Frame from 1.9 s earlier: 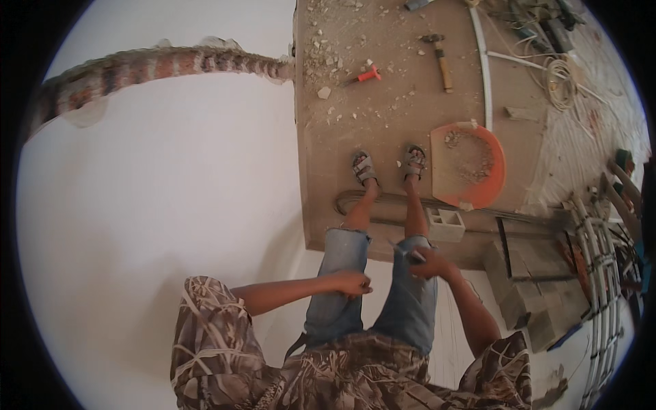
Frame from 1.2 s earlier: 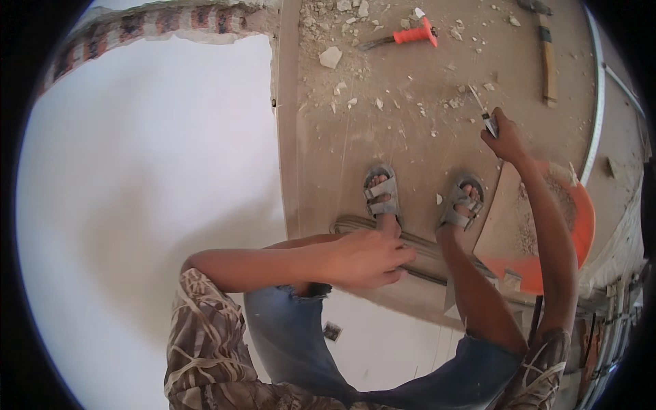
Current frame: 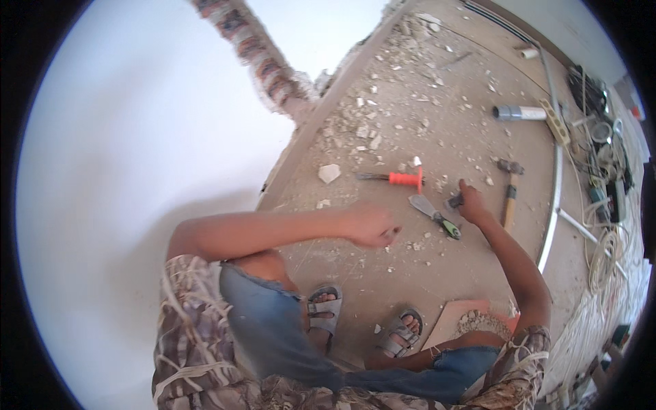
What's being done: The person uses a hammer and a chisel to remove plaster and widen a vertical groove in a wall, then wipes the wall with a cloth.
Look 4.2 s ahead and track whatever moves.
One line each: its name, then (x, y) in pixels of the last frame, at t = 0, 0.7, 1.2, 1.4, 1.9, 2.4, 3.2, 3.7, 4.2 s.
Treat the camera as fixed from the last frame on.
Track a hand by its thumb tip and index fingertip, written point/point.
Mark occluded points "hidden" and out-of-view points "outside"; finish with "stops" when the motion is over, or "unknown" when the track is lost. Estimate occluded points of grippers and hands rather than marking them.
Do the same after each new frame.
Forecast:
chisel with orange grip and guard: (400, 178) (401, 185) (326, 203) (319, 195) (328, 205) (324, 201) (318, 199) (277, 277) (267, 267)
putty knife with green and black handle: (436, 216) (436, 216) (436, 216) (436, 216) (436, 216) (436, 216) (431, 212) (381, 212) (307, 171)
hatchet hammer with dark handle: (458, 201) (472, 228) stops
left hand: (392, 240)/(397, 227) (404, 194)/(410, 183) (339, 216)/(343, 199) (329, 207)/(331, 190) (339, 213)/(338, 203) (332, 213)/(334, 198) (327, 207)/(327, 194) (299, 299)/(299, 285) (294, 328)/(299, 313)
right hand: (462, 203)/(460, 183) (501, 206)/(510, 185) (508, 208)/(521, 193) (503, 208)/(515, 193) (491, 206)/(498, 186) (492, 213)/(496, 198) (435, 224)/(432, 206) (373, 193)/(375, 181) (306, 166)/(306, 162)

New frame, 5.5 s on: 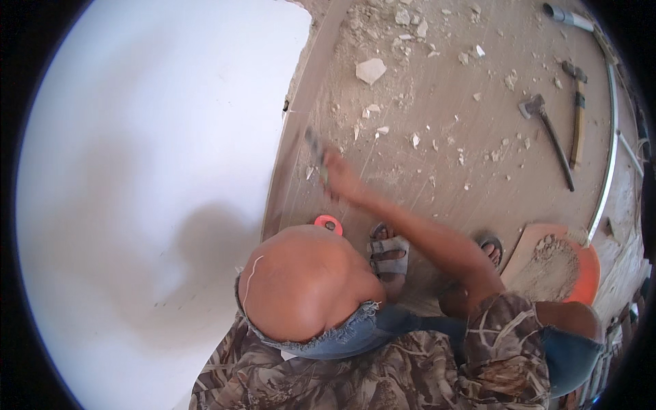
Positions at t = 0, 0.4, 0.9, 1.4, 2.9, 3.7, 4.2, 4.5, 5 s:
chisel with orange grip and guard: (327, 225) (343, 228) (363, 224) (366, 225) (368, 230) (373, 235) (388, 249) (353, 242) (341, 242)
putty knife with green and black handle: (320, 156) (315, 163) (341, 70) (342, 68) (339, 74) (339, 77) (337, 102) (325, 169) (398, 113)
left hand: (374, 306)/(389, 287) (381, 303)/(398, 288) (392, 310)/(411, 298) (397, 311)/(418, 300) (399, 322)/(426, 297) (394, 324)/(430, 274) (393, 318)/(435, 257) (340, 266)/(354, 218) (416, 133)/(440, 98)
right hand: (324, 152)/(328, 134) (322, 148)/(320, 141) (340, 86)/(339, 79) (347, 80)/(347, 75) (344, 84)/(342, 77) (337, 96)/(337, 85) (339, 114)/(335, 104) (336, 173)/(334, 174) (443, 108)/(425, 110)

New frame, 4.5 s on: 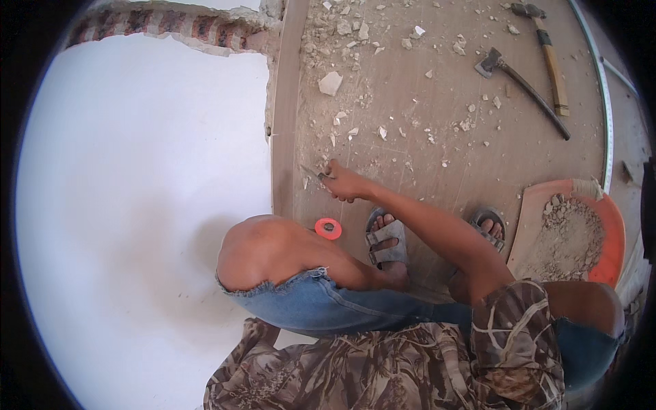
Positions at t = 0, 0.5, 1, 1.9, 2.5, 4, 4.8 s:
putty knife with green and black handle: (322, 177) (356, 115) (331, 126) (320, 116) (323, 116) (321, 114) (322, 123)
hatchet hammer with dark handle: (526, 87) (526, 87) (523, 84) (379, 137) (356, 152) (356, 153) (356, 159)
left hand: (323, 253)/(322, 208) (370, 125)/(371, 88) (343, 131)/(337, 117) (338, 114)/(331, 108) (341, 121)/(336, 111) (338, 113)/(331, 107) (338, 127)/(333, 114)
right hand: (323, 178)/(326, 179) (379, 95)/(374, 103) (519, 78)/(524, 66) (387, 114)/(384, 122) (348, 147)/(352, 147) (353, 147)/(346, 148) (353, 148)/(350, 154)

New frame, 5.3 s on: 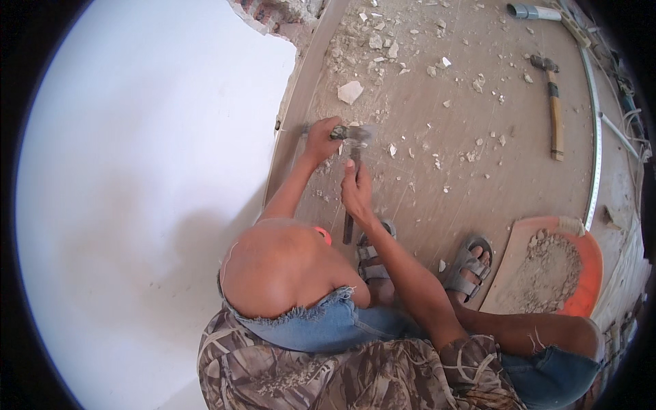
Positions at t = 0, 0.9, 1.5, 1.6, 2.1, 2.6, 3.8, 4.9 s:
hatchet hammer with dark handle: (354, 174) (377, 165) (376, 170) (357, 174) (357, 176) (366, 176) (360, 177) (369, 173)
right hand: (353, 160)/(349, 167) (374, 156)/(364, 168) (376, 156)/(366, 164) (365, 157)/(357, 168) (360, 162)/(352, 173) (368, 162)/(359, 174) (362, 164)/(355, 176) (371, 158)/(361, 172)

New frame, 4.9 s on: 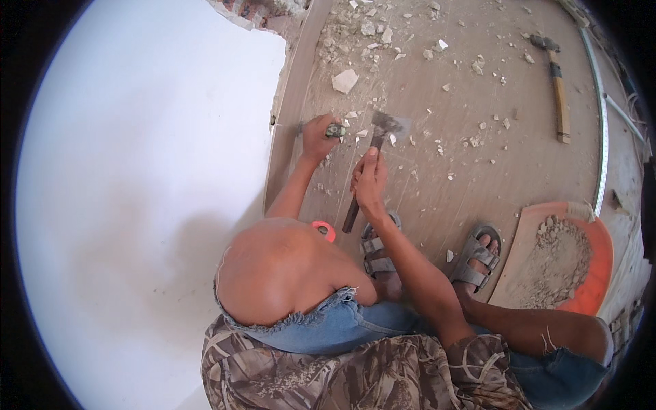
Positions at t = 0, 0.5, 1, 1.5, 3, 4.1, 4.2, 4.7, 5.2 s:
putty knife with green and black handle: (324, 129) (327, 121) (325, 122) (324, 120) (330, 114) (330, 107) (331, 108) (332, 109) (326, 110)
hatchet hammer with dark handle: (369, 164) (382, 156) (369, 160) (389, 150) (365, 162) (389, 147) (363, 155) (372, 148) (364, 152)
left hand: (340, 128)/(334, 124) (344, 124)/(338, 116) (342, 124)/(337, 114) (342, 122)/(337, 114) (344, 115)/(343, 105) (347, 108)/(344, 99) stops
right hand: (370, 149)/(361, 163) (391, 143)/(378, 158) (358, 151)/(351, 159) (387, 137)/(376, 152) (366, 144)/(358, 155) (384, 132)/(377, 142) (371, 134)/(369, 146) (365, 135)/(357, 147) (365, 133)/(359, 145)

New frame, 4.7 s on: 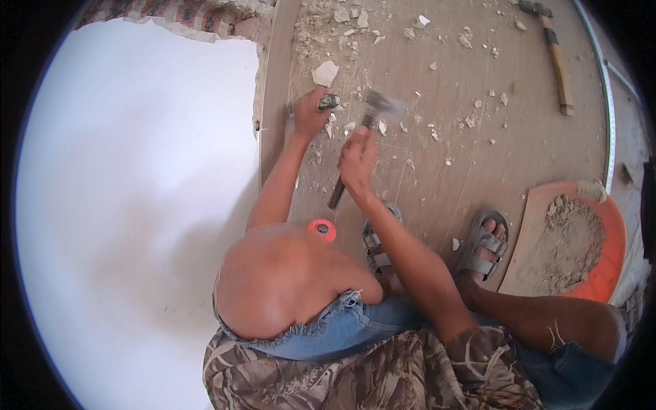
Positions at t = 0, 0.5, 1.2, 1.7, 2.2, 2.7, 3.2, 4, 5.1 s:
chisel with orange grip and guard: (322, 231) (322, 231) (322, 231) (322, 231) (322, 231) (320, 239) (319, 247) (334, 111) (344, 135)
putty knife with green and black handle: (316, 105) (310, 106) (314, 102) (319, 188) (391, 140) (415, 168) (407, 166) stops
hatchet hammer with dark handle: (359, 141) (351, 147) (408, 119) (435, 57) (575, 134) (535, 132) (535, 120) (532, 129) (533, 136)
left hand: (330, 107)/(326, 96) (330, 104)/(324, 97) (337, 96)/(328, 98) (328, 190)/(315, 183) (398, 150)/(389, 140) (416, 187)/(412, 152) (315, 256)/(307, 249) (336, 124)/(329, 103) (356, 156)/(350, 145)
right hand: (349, 130)/(344, 142) (348, 127)/(345, 140) (423, 94)/(405, 116) (410, 45)/(423, 48) (564, 134)/(568, 123) (530, 134)/(534, 130) (538, 130)/(541, 121) (529, 138)/(533, 117) (517, 137)/(520, 116)

